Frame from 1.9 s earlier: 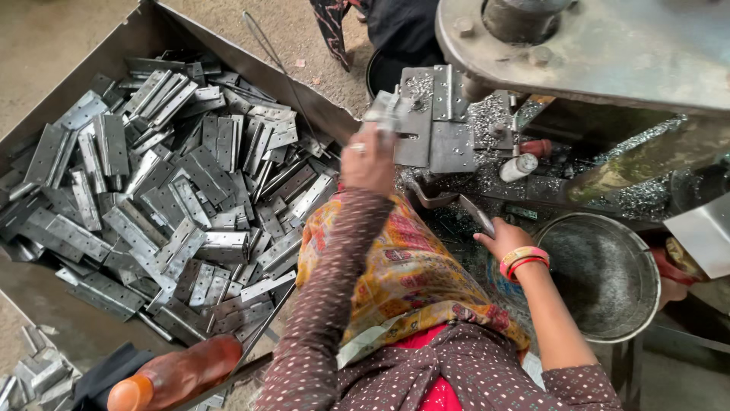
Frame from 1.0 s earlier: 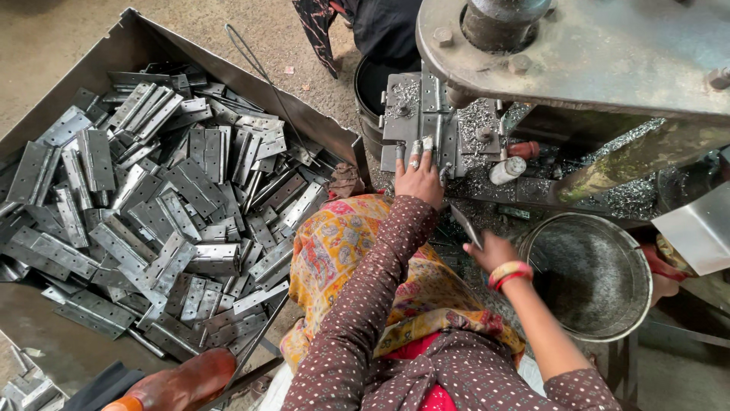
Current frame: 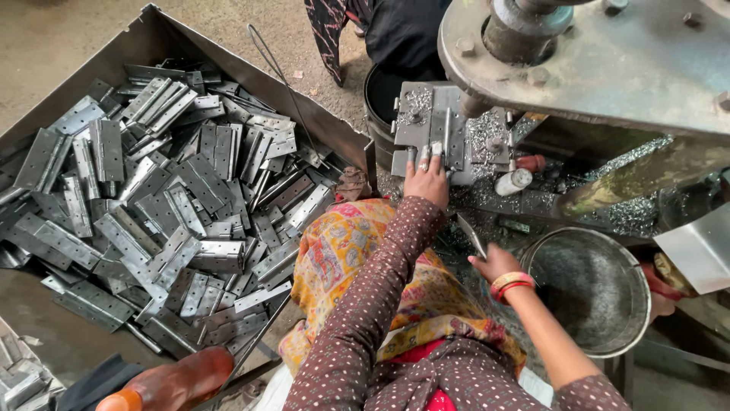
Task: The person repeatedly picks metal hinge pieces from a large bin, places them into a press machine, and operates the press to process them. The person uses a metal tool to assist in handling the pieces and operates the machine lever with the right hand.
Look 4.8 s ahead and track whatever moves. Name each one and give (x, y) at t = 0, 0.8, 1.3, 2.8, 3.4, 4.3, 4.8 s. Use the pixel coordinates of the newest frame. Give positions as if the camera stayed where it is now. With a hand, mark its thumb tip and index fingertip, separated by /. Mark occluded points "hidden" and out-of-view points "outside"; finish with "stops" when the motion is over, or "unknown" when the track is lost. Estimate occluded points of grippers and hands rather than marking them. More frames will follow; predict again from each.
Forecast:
steel hinge: (446, 137) (443, 109) (441, 111) (442, 142) (445, 133) (443, 116) (440, 111)
left hand: (441, 178)/(440, 166) (438, 150)/(438, 144) (435, 154)/(434, 152) (445, 176)/(440, 161) (441, 172)/(438, 162) (443, 164)/(439, 158) (439, 152)/(437, 149)
right hand: (470, 256)/(489, 255) (473, 247)/(493, 245) (473, 241)/(491, 238) (478, 234)/(493, 230) (470, 248)/(490, 242) stops

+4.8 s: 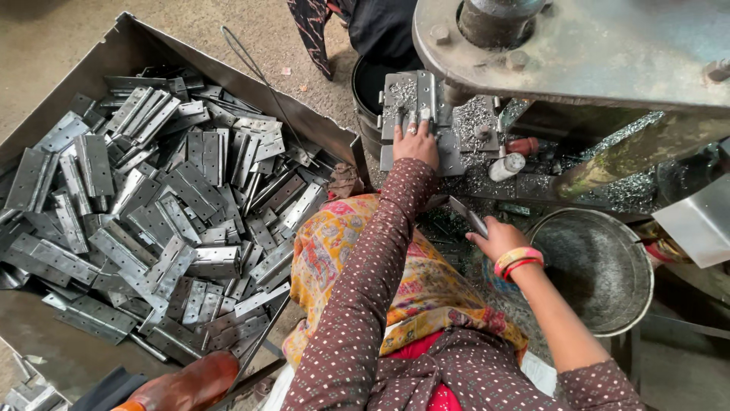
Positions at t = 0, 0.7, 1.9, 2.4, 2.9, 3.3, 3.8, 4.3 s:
steel hinge: hidden hidden (174, 256) (300, 191) (416, 156) (415, 156) (424, 152) (438, 164)
left hand: (432, 142)/(430, 139) (281, 209)/(271, 199) (193, 250)/(178, 248) (283, 208)/(253, 183) (407, 174)/(389, 144) (416, 190)/(408, 158) (418, 192)/(426, 174) (444, 200)/(434, 178)

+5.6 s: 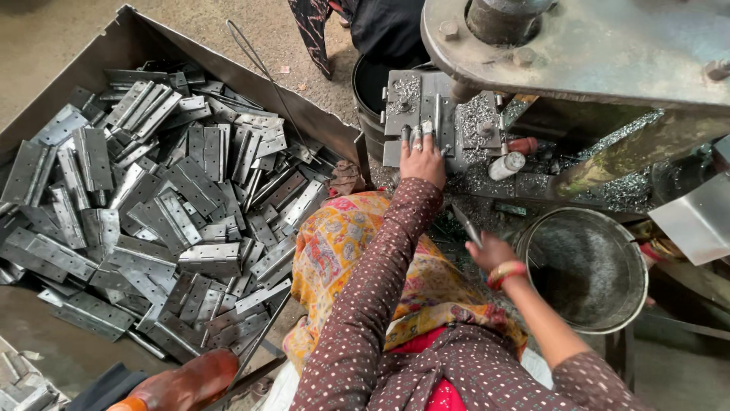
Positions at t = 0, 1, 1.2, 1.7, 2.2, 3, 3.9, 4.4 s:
steel hinge: (437, 123) (436, 109) (435, 102) (434, 107) (458, 164) (428, 146) (436, 133) (433, 122)
left hand: (433, 159)/(430, 149) (433, 159)/(432, 153) (436, 144)/(429, 137) (429, 155)/(431, 150) (455, 180)/(454, 175) (439, 175)/(428, 153) (431, 166)/(430, 155) (431, 161)/(428, 150)
right hand: (466, 242)/(478, 244) (466, 239)/(486, 236) (467, 239)/(485, 237) (478, 221)/(494, 212) (491, 212)/(510, 201) (485, 217)/(503, 205) (463, 239)/(483, 231) (463, 242)/(476, 240)

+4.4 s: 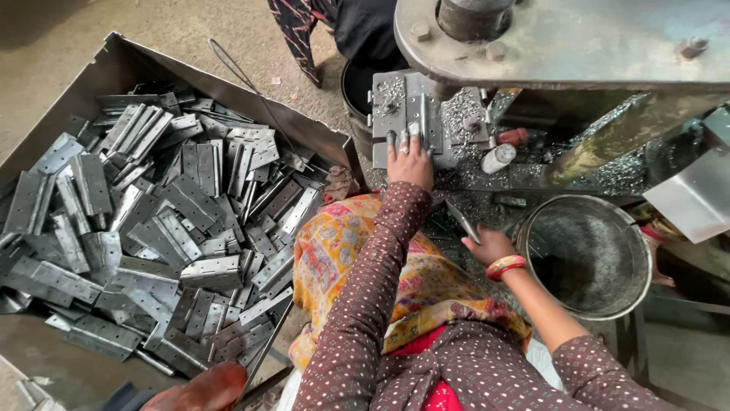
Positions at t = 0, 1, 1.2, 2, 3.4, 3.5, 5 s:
metal lever handle: (463, 223) (466, 214) (462, 225) (463, 225) (467, 208) (467, 207) (466, 218)
steel hinge: (423, 123) (426, 112) (424, 108) (421, 100) stops
steel hinge: hidden hidden hidden hidden (219, 282) (224, 280) (420, 154)
left hand: (424, 161)/(420, 151) (428, 152)/(426, 150) (427, 150)/(426, 147) (421, 143)/(421, 141) (235, 292)/(213, 298) (229, 287)/(208, 294) (430, 173)/(404, 157)
right hand: (465, 239)/(478, 236) (465, 232)/(483, 227) (465, 237)/(480, 230) (463, 243)/(479, 241) (476, 217)/(490, 212) (478, 217)/(491, 212) (464, 235)/(476, 220)

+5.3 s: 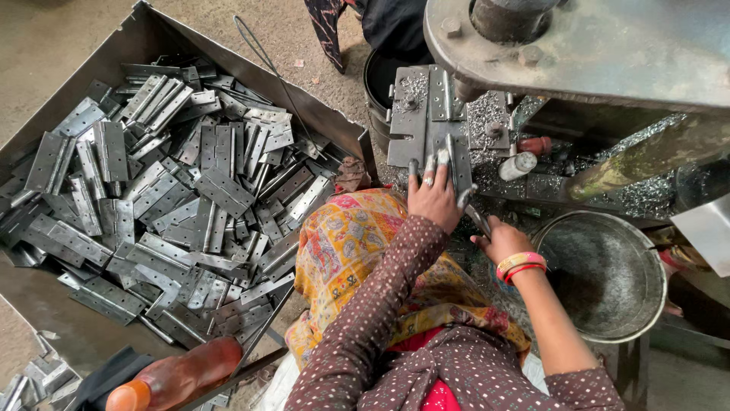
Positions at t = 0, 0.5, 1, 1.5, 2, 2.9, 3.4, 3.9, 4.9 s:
metal lever handle: (479, 221) (470, 228) (479, 214) (476, 222) (469, 229) (466, 228) (469, 218) (469, 218) (461, 229)
steel hinge: (447, 94) (441, 83) (444, 67) hidden hidden hidden hidden hidden hidden
steel hinge: (452, 162) (443, 134) (445, 119) (446, 119) (441, 107) (436, 114) (445, 170) (420, 150) (432, 136)
left hand: (461, 201)/(445, 177) (444, 160)/(439, 150) (444, 147)/(440, 134) (441, 164)/(439, 156) (438, 154)/(437, 146) (428, 143)/(428, 137) (442, 191)/(441, 182) (434, 166)/(433, 149) (426, 173)/(424, 155)
right hand: (472, 239)/(492, 232) (474, 246)/(491, 240) (477, 234)/(497, 229) (476, 244)/(498, 237) (469, 251)/(485, 247) (464, 252)/(485, 242) (479, 222)/(506, 195) (474, 224)/(500, 199) (461, 254)/(476, 236)

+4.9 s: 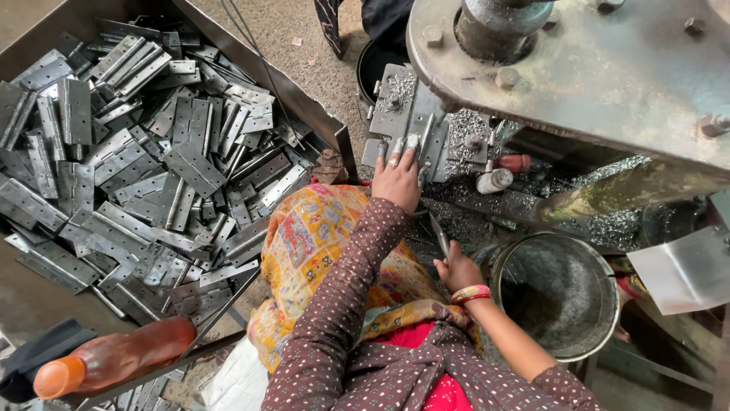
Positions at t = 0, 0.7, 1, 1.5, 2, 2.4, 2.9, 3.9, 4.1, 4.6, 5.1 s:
metal lever handle: (440, 236) (438, 237) (443, 227) (446, 222) (445, 239) (459, 227) (462, 229) (464, 230) (462, 228) (458, 234) (468, 226)
steel hinge: (424, 140) (424, 125) (430, 113) (431, 110) (440, 100) (440, 100) (440, 100) (440, 100) (440, 100) (448, 96) (456, 81)
steel hinge: hidden hidden hidden hidden hidden hidden (206, 169) (416, 144) (433, 154) (442, 146) (448, 132)
left hand: (413, 177)/(414, 158) (414, 167)/(412, 156) (427, 149)/(423, 142) (420, 150)/(423, 142) (420, 156)/(417, 161) (278, 182)/(261, 158) (221, 187)/(191, 172) (413, 174)/(418, 150) (424, 189)/(421, 165) (435, 180)/(431, 171) (438, 173)/(438, 160)
right hand: (436, 261)/(453, 244) (434, 259)/(453, 250) (435, 248)/(459, 238) (440, 249)/(464, 240) (442, 256)/(458, 249) (460, 246)/(481, 239) (469, 246)/(487, 240) (458, 245)/(474, 235) (455, 247)/(473, 238) (455, 253)/(469, 252) (465, 249)/(482, 244)

